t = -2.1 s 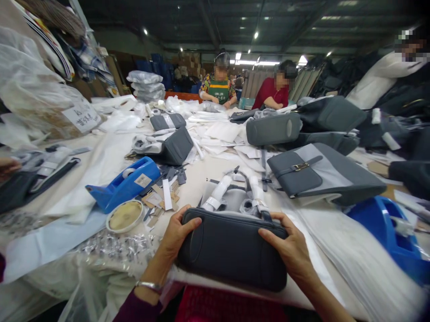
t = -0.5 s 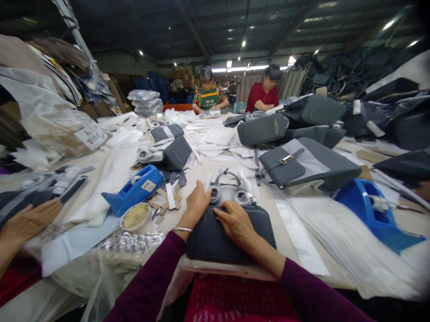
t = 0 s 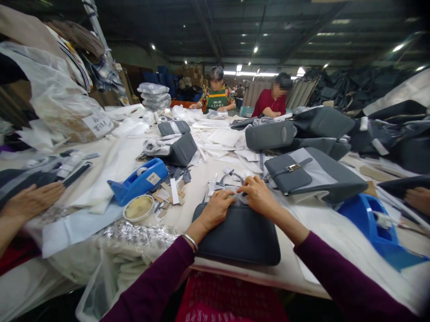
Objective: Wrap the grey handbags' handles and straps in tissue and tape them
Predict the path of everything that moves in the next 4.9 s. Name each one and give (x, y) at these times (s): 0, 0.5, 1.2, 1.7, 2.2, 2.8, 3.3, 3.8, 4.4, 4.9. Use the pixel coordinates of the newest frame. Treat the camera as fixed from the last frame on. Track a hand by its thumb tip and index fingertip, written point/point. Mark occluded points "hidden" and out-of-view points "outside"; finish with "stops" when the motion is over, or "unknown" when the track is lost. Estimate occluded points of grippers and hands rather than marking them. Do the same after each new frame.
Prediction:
dark grey handbag with wrapped straps: (236, 229) (236, 234) (229, 216) (232, 221) (235, 227) (237, 229) (242, 235) (244, 233) (238, 231) (235, 229)
white foam tube: (201, 152) (201, 152) (201, 152) (198, 149) (291, 201) (299, 224) hidden hidden hidden hidden
left hand: (231, 206)/(238, 203) (242, 222)/(236, 212) (248, 230)/(238, 211) unknown
right hand: (248, 195)/(236, 195) (245, 202)/(244, 202) (240, 172)/(236, 173) (203, 157)/(202, 155) (326, 213)/(319, 209) (335, 229)/(323, 225) unknown

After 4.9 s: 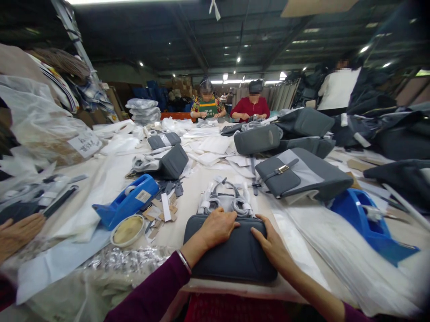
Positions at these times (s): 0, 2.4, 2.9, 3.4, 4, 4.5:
small brown cardboard piece: hidden hidden (168, 197) (188, 160) (251, 154) (254, 166)

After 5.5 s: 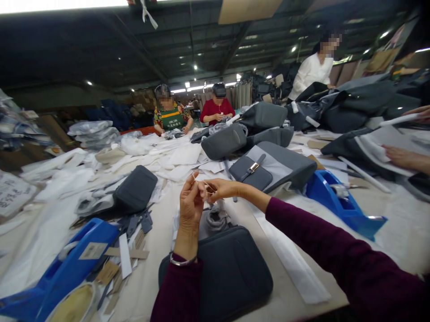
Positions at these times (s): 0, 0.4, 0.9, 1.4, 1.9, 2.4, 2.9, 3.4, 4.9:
dark grey handbag with wrapped straps: (218, 267) (218, 267) (214, 256) (206, 235) (204, 229) (212, 258) (212, 252) (206, 228) (218, 262)
small brown cardboard piece: (207, 186) (207, 181) hidden hidden hidden (204, 188) (194, 191) (189, 190) (212, 180)
left hand: (200, 184)/(197, 173) (191, 186)/(189, 186) (199, 203)/(197, 198) (204, 204)/(198, 198) (199, 203)/(200, 195) (194, 191)/(192, 189) (187, 192)/(184, 191) (184, 194)/(186, 188) (195, 198)/(200, 194)
right hand: (209, 204)/(196, 191) (204, 182)/(205, 184) (201, 192)/(202, 193) (205, 202)/(206, 202) (198, 187)/(204, 194) (206, 191)/(203, 188) (200, 192)/(201, 194) (198, 195)/(198, 198) (209, 182)/(208, 184)

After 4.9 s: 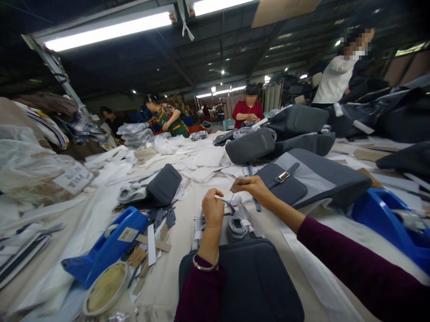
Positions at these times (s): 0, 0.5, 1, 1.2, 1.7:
dark grey handbag with wrapped straps: (239, 273) (235, 272) (227, 269) (228, 269) (229, 264)
small brown cardboard piece: (237, 186) (230, 204) stops
left hand: (218, 201)/(223, 198) (223, 211)/(226, 212) stops
right hand: (233, 187)/(232, 189) (292, 288)/(255, 262) unknown

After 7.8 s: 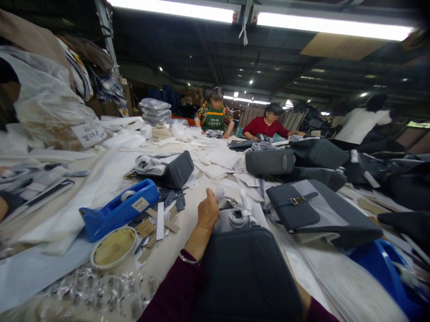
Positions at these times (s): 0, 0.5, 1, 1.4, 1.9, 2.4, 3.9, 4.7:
dark grey handbag with wrapped straps: (245, 268) (243, 275) (245, 275) (241, 276) (239, 272) (241, 274) (241, 280) (239, 280)
white tissue strip: (219, 195) (231, 200) (240, 204) (235, 221) (233, 259) (233, 263) (236, 275) (235, 273)
left hand: (215, 197)/(215, 195) (229, 199)/(229, 200) (231, 200)/(233, 198) (226, 212)/(232, 214) (226, 215)/(234, 215) (227, 215)/(235, 215) (230, 299)/(243, 283) (231, 299)/(243, 283)

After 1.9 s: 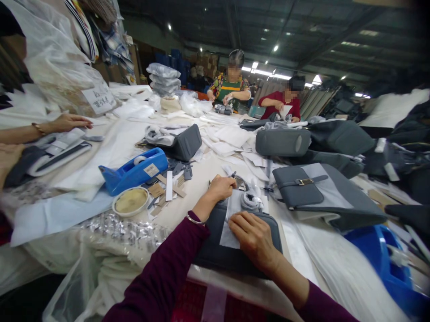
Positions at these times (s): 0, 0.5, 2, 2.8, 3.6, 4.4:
white tissue strip: (232, 221) (232, 224) (233, 233) (232, 232) (231, 232) (232, 227)
left hand: (230, 187)/(237, 188) (230, 187)/(237, 189) (226, 250)/(238, 240) (227, 250)/(239, 240) (227, 250)/(239, 240) (218, 257)/(232, 249)
right hand: (234, 225)/(229, 230) (232, 236)/(226, 234) outside outside (229, 314)/(215, 306) (232, 240)/(230, 246)

